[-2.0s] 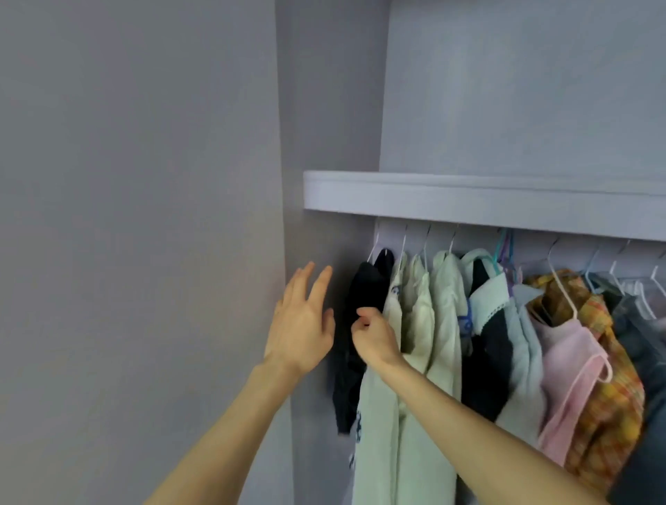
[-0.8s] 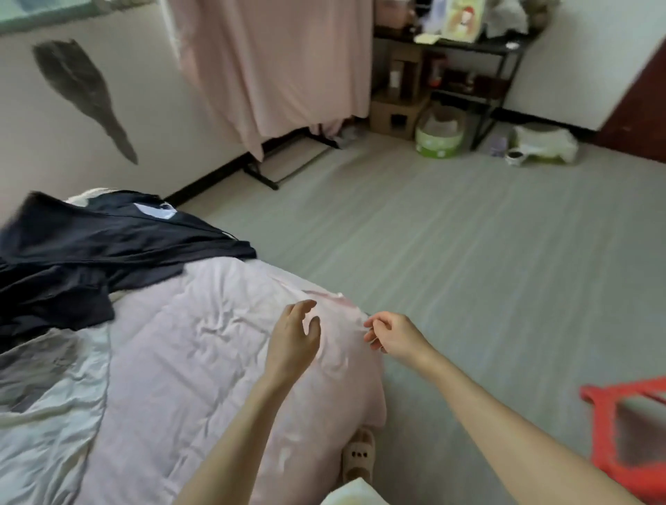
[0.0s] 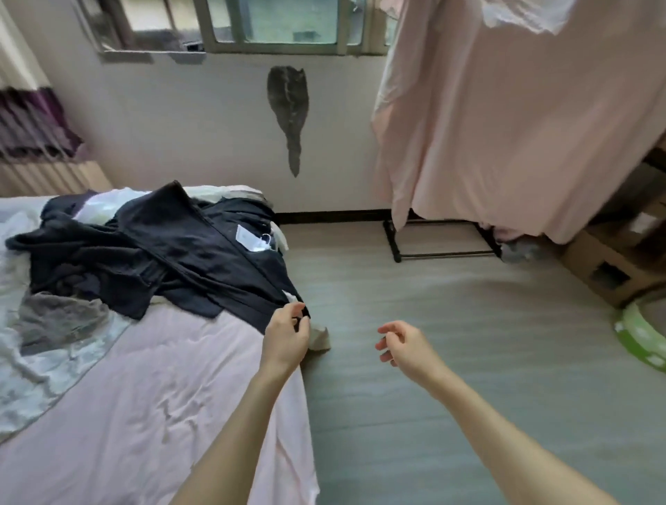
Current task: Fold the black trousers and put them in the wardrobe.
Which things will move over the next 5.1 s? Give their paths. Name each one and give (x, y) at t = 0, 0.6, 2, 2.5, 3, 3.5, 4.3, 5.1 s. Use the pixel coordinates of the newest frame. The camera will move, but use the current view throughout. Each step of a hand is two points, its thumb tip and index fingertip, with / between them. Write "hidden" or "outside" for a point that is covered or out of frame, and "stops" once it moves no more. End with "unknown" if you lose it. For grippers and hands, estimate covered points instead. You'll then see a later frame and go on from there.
black trousers: (156, 250) (156, 250) (155, 250) (160, 316) (166, 381) (161, 368) (102, 193) (76, 154)
left hand: (303, 317)/(303, 304) (229, 242)/(217, 236) (150, 237)/(132, 237) (157, 336)/(131, 340) (205, 381)/(162, 389) (180, 354)/(159, 354) (34, 96)/(24, 90) outside
right hand: (390, 335)/(376, 332) (301, 223)/(292, 225) (181, 218)/(182, 214) (187, 294)/(190, 300) (212, 325)/(205, 320) (178, 328)/(168, 334) (159, 158)/(136, 144) (95, 133)/(63, 76)

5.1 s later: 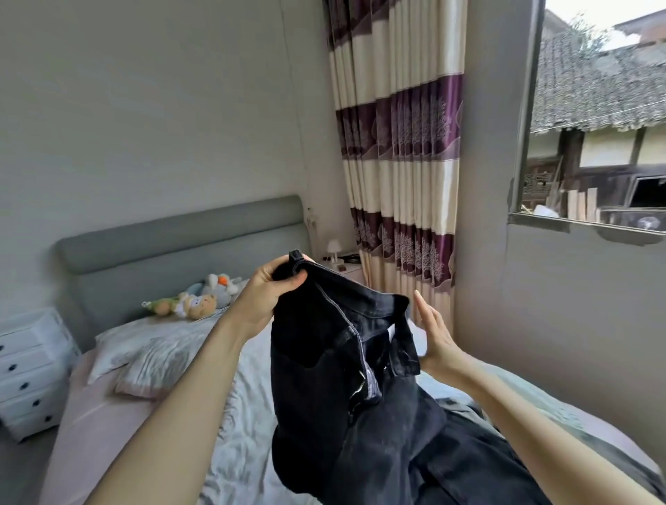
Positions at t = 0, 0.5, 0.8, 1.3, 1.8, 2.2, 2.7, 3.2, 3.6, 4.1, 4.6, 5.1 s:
black trousers: (343, 401) (313, 404) (300, 397) (320, 416) (332, 412) (336, 338) (305, 208) (260, 207) (215, 231) (146, 262) outside (20, 447)
left hand: (307, 276)/(316, 267) (282, 289)/(285, 273) (266, 305)/(272, 287) (253, 291)/(248, 280) (246, 280)/(240, 281) (241, 206)/(219, 206) (232, 60)/(231, 82) (206, 30)/(226, 62) (128, 113)/(114, 60) (38, 164)/(12, 178) outside outside
right hand: (398, 360)/(407, 294) (334, 375)/(325, 301) (331, 377)/(307, 310) (347, 382)/(344, 368) (370, 376)/(372, 363) (356, 234)/(368, 244) (344, 76)/(342, 86) (263, 59)/(249, 65) (233, 83)/(250, 93) (140, 160)/(168, 159) (17, 79)/outside (111, 362)/(73, 357)

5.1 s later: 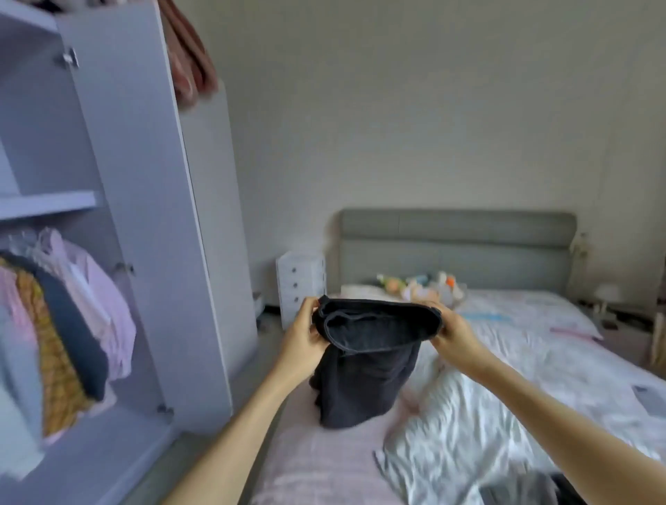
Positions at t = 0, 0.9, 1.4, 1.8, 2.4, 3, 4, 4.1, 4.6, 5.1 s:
black trousers: (366, 359) outside outside outside outside outside outside outside outside outside
left hand: (335, 331)/(333, 308) outside outside outside outside outside outside outside outside outside
right hand: (426, 327)/(404, 308) outside outside outside outside outside outside outside outside outside

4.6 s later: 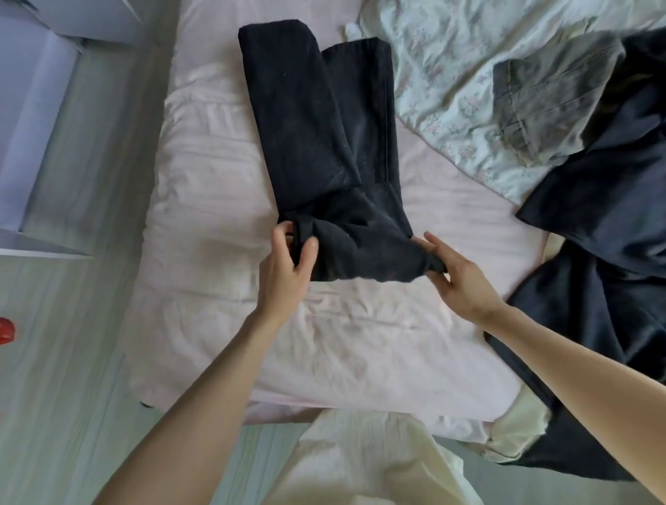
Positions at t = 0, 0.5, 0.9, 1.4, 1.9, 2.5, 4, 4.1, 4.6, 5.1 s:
black trousers: (335, 182) (347, 239) (343, 225) (351, 251) (351, 208) (341, 186) hidden hidden hidden hidden
left hand: (310, 238)/(295, 230) (272, 223)/(271, 234) (331, 265)/(297, 229) (321, 261)/(288, 229) (260, 175)/(296, 226) (315, 192)/(297, 205) unknown
right hand: (424, 267)/(417, 237) (414, 204)/(425, 208) (369, 256)/(386, 218) (393, 257)/(402, 246) (435, 159)/(408, 200) (364, 184)/(382, 190) unknown

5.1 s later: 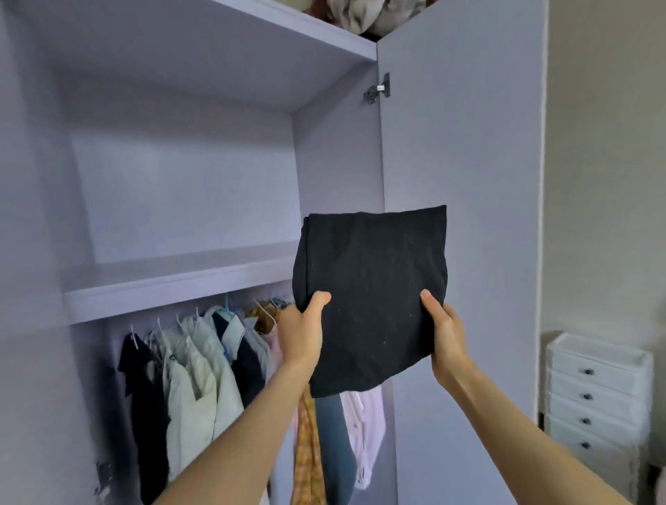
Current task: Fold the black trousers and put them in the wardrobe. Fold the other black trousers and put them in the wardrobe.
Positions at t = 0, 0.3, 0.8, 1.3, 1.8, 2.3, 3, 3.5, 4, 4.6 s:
black trousers: (371, 297) (305, 239) (202, 232) (178, 246) (162, 245) (173, 241) hidden hidden hidden hidden
left hand: (323, 291)/(323, 295) (270, 231)/(272, 239) (180, 223)/(177, 229) (161, 264)/(154, 231) (133, 262)/(133, 242) (147, 239)/(134, 231) outside unknown
right hand: (420, 291)/(417, 295) (344, 232)/(341, 234) (215, 210)/(216, 199) (198, 248)/(183, 224) (179, 257)/(158, 239) (180, 243)/(177, 242) outside unknown

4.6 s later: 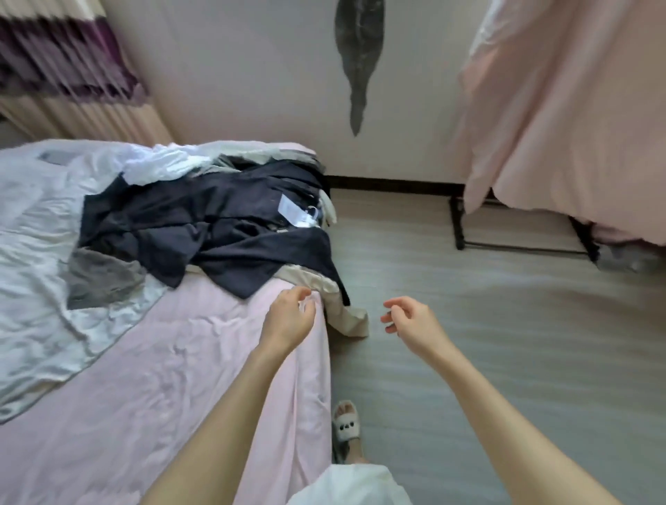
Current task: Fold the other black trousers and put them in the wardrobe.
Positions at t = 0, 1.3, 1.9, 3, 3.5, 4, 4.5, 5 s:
black trousers with white tag: (213, 224) (232, 211) (247, 213) (218, 162) (199, 116) (84, 83) hidden outside
left hand: (308, 301)/(309, 294) (261, 193)/(269, 191) (216, 178)/(221, 186) (170, 92)/(172, 97) (203, 63)/(185, 54) outside unknown
right hand: (394, 310)/(380, 308) (305, 189)/(308, 188) (272, 167)/(276, 169) (267, 133)/(261, 133) (193, 58)/(176, 49) outside unknown

